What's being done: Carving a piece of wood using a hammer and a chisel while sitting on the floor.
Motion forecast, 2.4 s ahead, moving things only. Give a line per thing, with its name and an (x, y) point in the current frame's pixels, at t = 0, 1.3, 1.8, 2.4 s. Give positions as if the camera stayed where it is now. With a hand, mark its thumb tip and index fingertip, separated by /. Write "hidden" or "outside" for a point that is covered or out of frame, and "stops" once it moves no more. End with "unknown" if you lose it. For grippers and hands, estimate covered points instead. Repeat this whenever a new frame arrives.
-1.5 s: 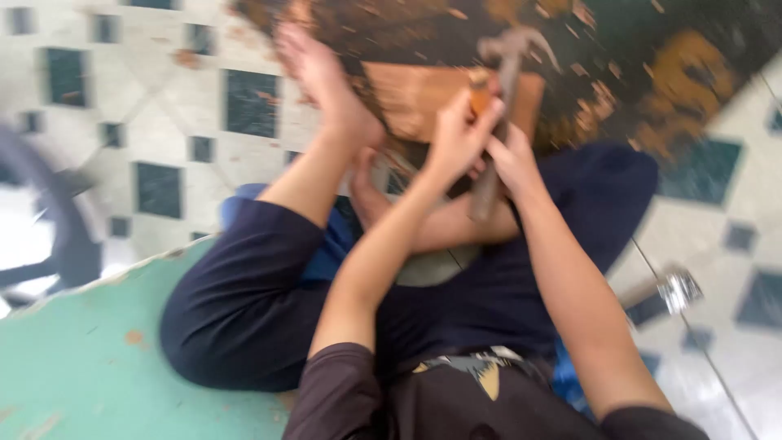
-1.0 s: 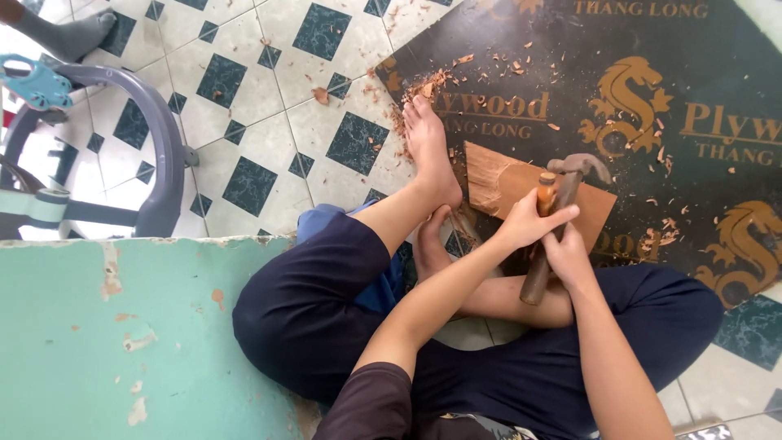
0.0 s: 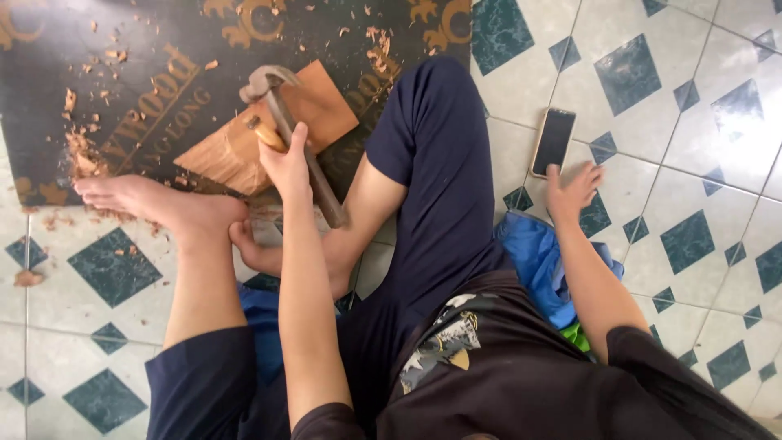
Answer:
smartphone: (552, 143) (554, 129) (542, 131) (527, 159)
right hand: (548, 166)/(591, 161) (534, 137)/(590, 131) (510, 142)/(556, 121) (419, 90)/(442, 52)

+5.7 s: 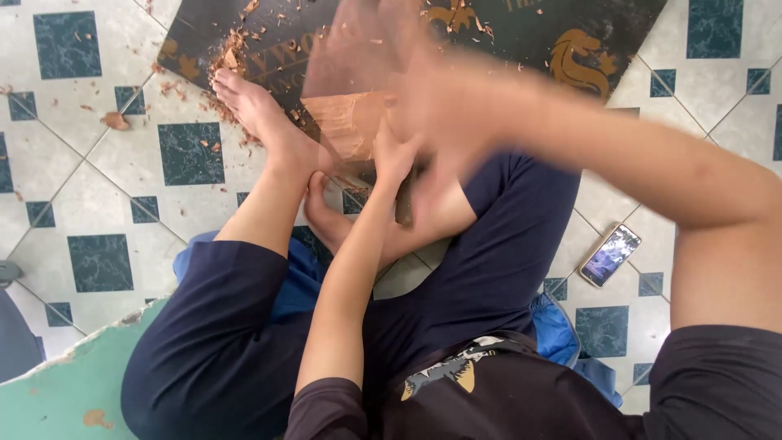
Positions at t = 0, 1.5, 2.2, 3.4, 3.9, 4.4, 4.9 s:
claw hammer: (407, 183) (414, 142) (416, 136) (410, 132) (426, 111) (477, 82) (480, 93)
wooden-handled chisel: (393, 120) (398, 124) (399, 114) (392, 113) (393, 106) (338, 110) (319, 114)
left hand: (420, 123)/(410, 123) (426, 131)/(406, 133) (430, 124)/(408, 125) (404, 107)/(399, 129) (405, 98)/(409, 106) (357, 80)/(352, 114) (331, 84)/(341, 117)
right hand: (429, 235)/(404, 165) (453, 123)/(406, 51) (522, 416)/(419, 425) (406, 154)/(410, 158) (418, 115)/(420, 129) (435, 111)/(440, 121) (457, 96)/(460, 116)

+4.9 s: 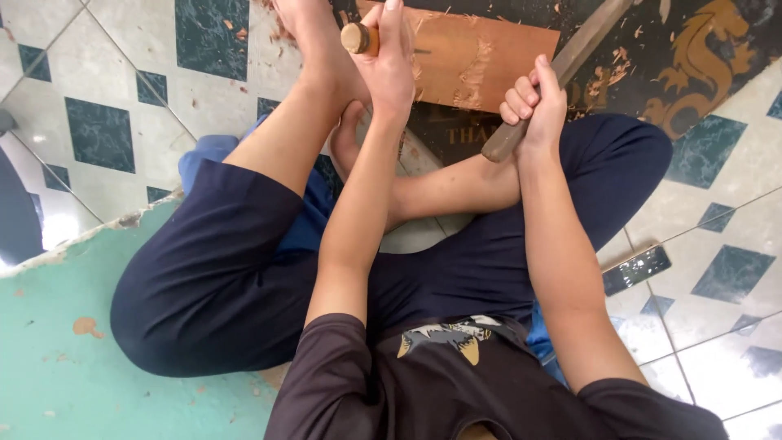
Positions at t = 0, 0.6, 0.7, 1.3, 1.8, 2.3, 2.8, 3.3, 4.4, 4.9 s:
claw hammer: (572, 59) (555, 60) (556, 59) (557, 60) (575, 66) (608, 71) (611, 79) (579, 62) hidden hidden
wooden-handled chisel: (367, 40) (380, 39) (401, 40) (387, 38) (431, 46) (450, 68) (445, 27) (442, 52) (429, 71) (481, 90)
carved wooden board: (462, 59) (462, 59) (462, 59) (462, 59) (462, 59) (490, 58) (471, 27) (501, 64) (488, 30) (481, 42)
left hand: (392, 3)/(393, 50) (413, 3)/(388, 46) (429, 19)/(399, 56) (421, 22)/(398, 56) (463, 33)/(442, 69) (464, 71)/(493, 14) (452, 13)/(455, 9) (502, 45)/(460, 45) (434, 67)/(464, 38) (496, 77)/(499, 78)
right hand: (541, 54)/(535, 81) (528, 55)/(525, 85) (531, 54)/(527, 83) (538, 52)/(529, 79) (558, 49)/(544, 88) (589, 50)/(577, 86) (598, 57)/(584, 92) (558, 55)/(547, 46) unknown

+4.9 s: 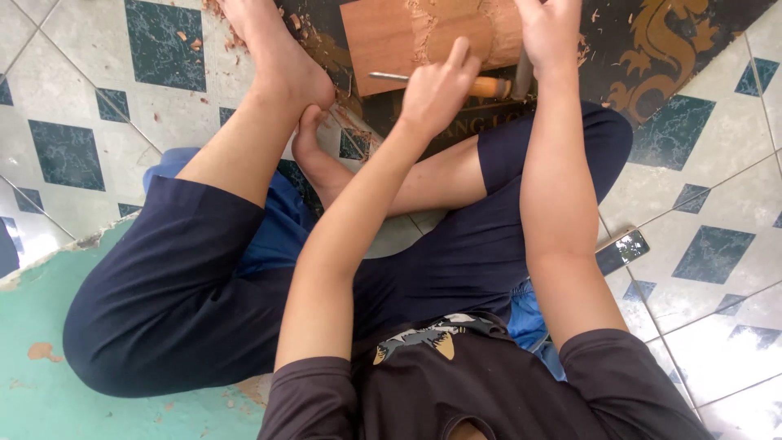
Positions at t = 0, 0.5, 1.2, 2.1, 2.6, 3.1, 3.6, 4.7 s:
claw hammer: hidden (516, 20) outside (479, 7) (474, 11) (459, 18) (462, 28) (464, 21)
wooden-handled chisel: (446, 83) (446, 78) (433, 81) (435, 100) (443, 100) (449, 109) (447, 113) (445, 122)
carved wooden board: (440, 34) (434, 43) (421, 40) (425, 47) (422, 46) (425, 55) (425, 58) (426, 62)
left hand: (461, 69)/(463, 69) (475, 83)/(462, 65) (459, 89)/(450, 70) (438, 97)/(446, 110) (446, 93)/(456, 110) (462, 112)/(462, 101) (461, 114)/(457, 107) (454, 111)/(459, 119)

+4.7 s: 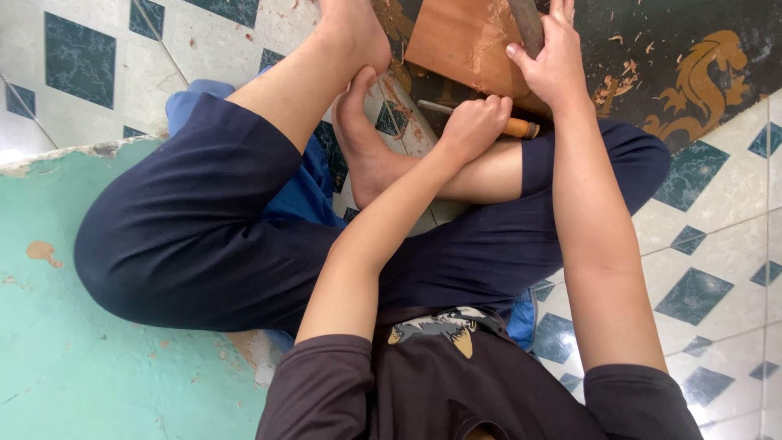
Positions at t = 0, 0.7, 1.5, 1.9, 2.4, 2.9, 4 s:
claw hammer: (527, 22) (524, 32) (632, 153) (625, 162) (582, 170) (574, 193) (565, 192)
wooden-handled chisel: (480, 119) (479, 21) (531, 75) (541, 71) (522, 91) (521, 75) (508, 109)
carved wooden board: (485, 51) (489, 62) (482, 46) (482, 46) (482, 46) (468, 64) (451, 78)
left hand: (491, 110)/(495, 118) (522, 11)/(482, 46) (579, 62)/(547, 80) (575, 55)/(560, 69) (560, 83)/(551, 91) (528, 76)/(532, 53) (521, 115)/(518, 117)
right hand: (508, 43)/(526, 39) (510, 45)/(517, 39) (611, 179)/(589, 185) (633, 194)/(575, 206) (595, 188)/(544, 203) (584, 208)/(533, 221) (574, 205)/(531, 220)

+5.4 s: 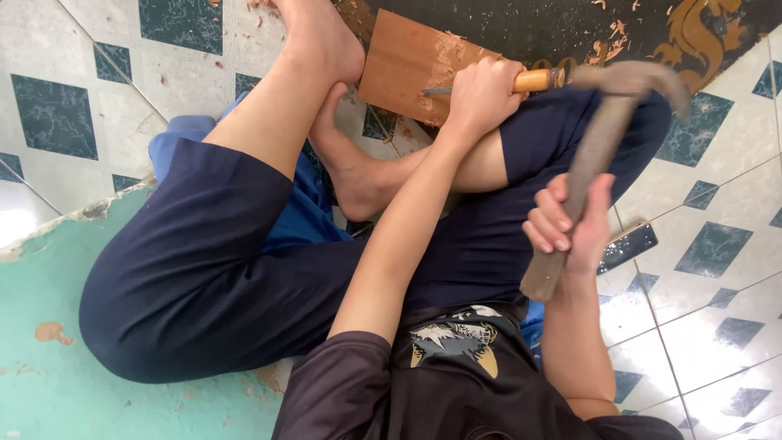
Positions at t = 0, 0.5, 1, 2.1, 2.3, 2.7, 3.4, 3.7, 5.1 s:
claw hammer: (589, 165) (638, 158) (575, 156) (583, 164) (622, 162) (590, 166) (590, 181) (600, 176) (573, 156)
wooden-handled chisel: (499, 84) (501, 79) (499, 82) (497, 81) (497, 82) (497, 101) (501, 86) (499, 92) (501, 100)
left hand: (516, 90)/(515, 88) (516, 87)/(508, 81) (518, 90)/(508, 86) (513, 87)/(505, 88) (513, 89)/(504, 91) (508, 105)/(511, 111) (515, 94)/(509, 92) (516, 96)/(511, 95) (517, 106)/(511, 113)
right hand: (607, 177)/(560, 201) (649, 177)/(591, 182) (592, 161)/(544, 186) (609, 164)/(561, 189) (647, 172)/(593, 189) (614, 172)/(565, 193) (617, 185)/(562, 203) (630, 184)/(575, 200) (596, 162)/(547, 182)

